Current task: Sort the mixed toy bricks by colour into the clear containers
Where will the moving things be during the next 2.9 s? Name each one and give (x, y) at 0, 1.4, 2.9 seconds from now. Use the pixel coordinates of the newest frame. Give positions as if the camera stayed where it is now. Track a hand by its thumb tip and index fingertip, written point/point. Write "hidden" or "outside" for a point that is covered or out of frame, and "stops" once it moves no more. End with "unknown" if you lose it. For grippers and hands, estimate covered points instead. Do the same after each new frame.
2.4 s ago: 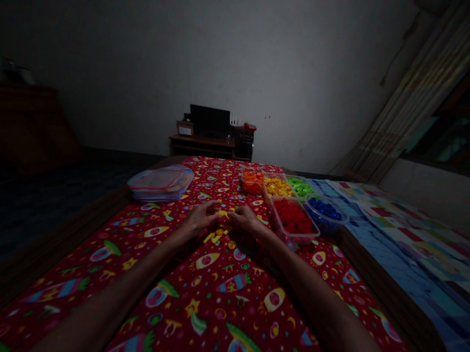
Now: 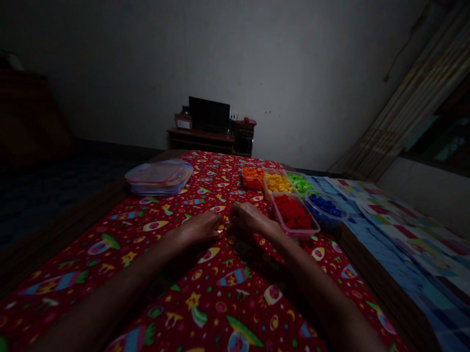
handful of yellow bricks: (222, 227) (227, 220) (275, 177)
left hand: (218, 232)/(221, 231) (221, 220)/(232, 200) (204, 207)/(208, 207)
right hand: (232, 220)/(231, 223) (218, 209)/(220, 218) (274, 176)/(269, 176)

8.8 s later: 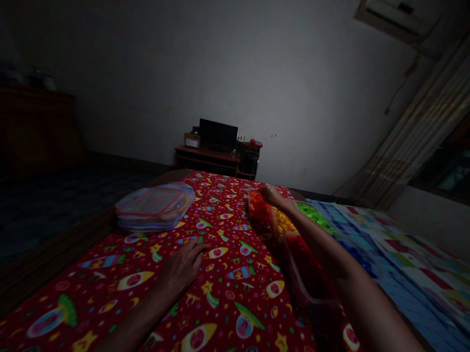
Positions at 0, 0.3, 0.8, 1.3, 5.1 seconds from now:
right hand: (263, 196)/(261, 199) (268, 202)/(257, 199) (253, 199)/(254, 195) (257, 197)/(256, 196) (254, 197)/(254, 191)

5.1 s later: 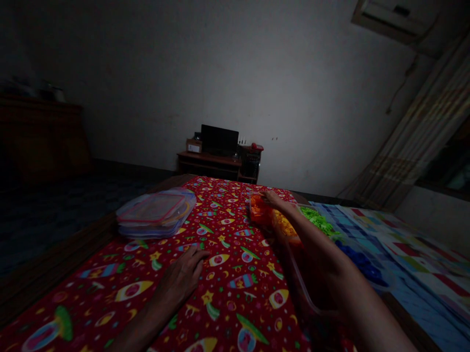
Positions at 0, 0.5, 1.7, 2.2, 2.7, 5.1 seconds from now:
clear container of orange bricks: (259, 209) (259, 209) (259, 209) (259, 209) (259, 209) (259, 223)
small clear rectangular lid: (155, 205) (155, 205) (154, 208) (172, 190) (264, 209) (260, 213)
left hand: (200, 260)/(209, 257) (201, 260)/(210, 256) (180, 219)/(181, 210) (183, 193)/(177, 199) (246, 211)/(244, 205) (250, 218)/(244, 229)
right hand: (255, 201)/(255, 194) (265, 211)/(259, 215) (270, 227)/(271, 235) (292, 245)/(289, 252) (277, 217)/(273, 215) (271, 204)/(267, 203)

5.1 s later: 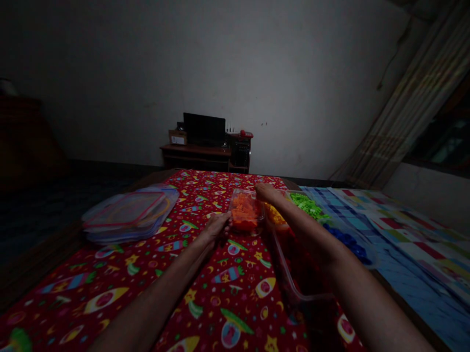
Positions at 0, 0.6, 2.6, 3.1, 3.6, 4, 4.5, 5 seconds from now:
clear container of orange bricks: (245, 215) (244, 215) (232, 210) stops
small clear rectangular lid: (245, 204) (244, 204) (231, 200) stops
pink rectangular clip lid: (126, 211) (126, 211) (126, 211) (126, 211) (130, 208) (128, 196) (263, 212) (302, 254)
left hand: (234, 211)/(229, 223) (233, 210)/(232, 223) (222, 203)/(214, 211) (182, 202)/(180, 199) (162, 213)/(152, 216) (138, 199)/(138, 198) (245, 219)/(237, 212) (296, 265)/(293, 267)
right hand: (258, 194)/(255, 193) (259, 194)/(256, 196) (253, 226)/(248, 220) (251, 225)/(246, 223) (255, 220)/(253, 217) (261, 217)/(259, 221) (293, 222)/(283, 211) (331, 261)/(320, 246)

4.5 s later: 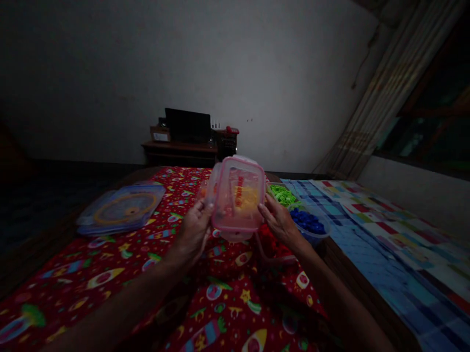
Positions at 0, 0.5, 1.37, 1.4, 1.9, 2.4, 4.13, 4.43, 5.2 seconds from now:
pink rectangular clip lid: (238, 198) (274, 231) (264, 250) stops
round yellow-rimmed lid: (125, 207) (125, 207) (125, 207) (125, 207) (125, 207) (127, 207) (307, 220) (307, 221) (311, 229)
round container of blue bricks: (308, 226) (308, 226) (308, 226) (308, 226) (308, 226) (300, 228) (302, 232) (302, 233) (308, 243)
clear container of red bricks: (273, 245) (273, 245) (264, 261) stops
left hand: (219, 202)/(216, 199) (265, 237)/(264, 240) (251, 253)/(246, 254) (252, 254)/(246, 255) (166, 220)/(168, 213) (136, 213)/(140, 216) (284, 209)/(277, 216) (284, 211)/(277, 218) (268, 218)/(267, 219)
right hand: (261, 204)/(255, 197) (293, 233)/(288, 224) (289, 252)/(283, 240) (289, 252)/(283, 240) (316, 240)/(311, 234) (315, 245)/(311, 247) (323, 218)/(318, 222) (319, 214)/(318, 221) (322, 221)/(323, 226)

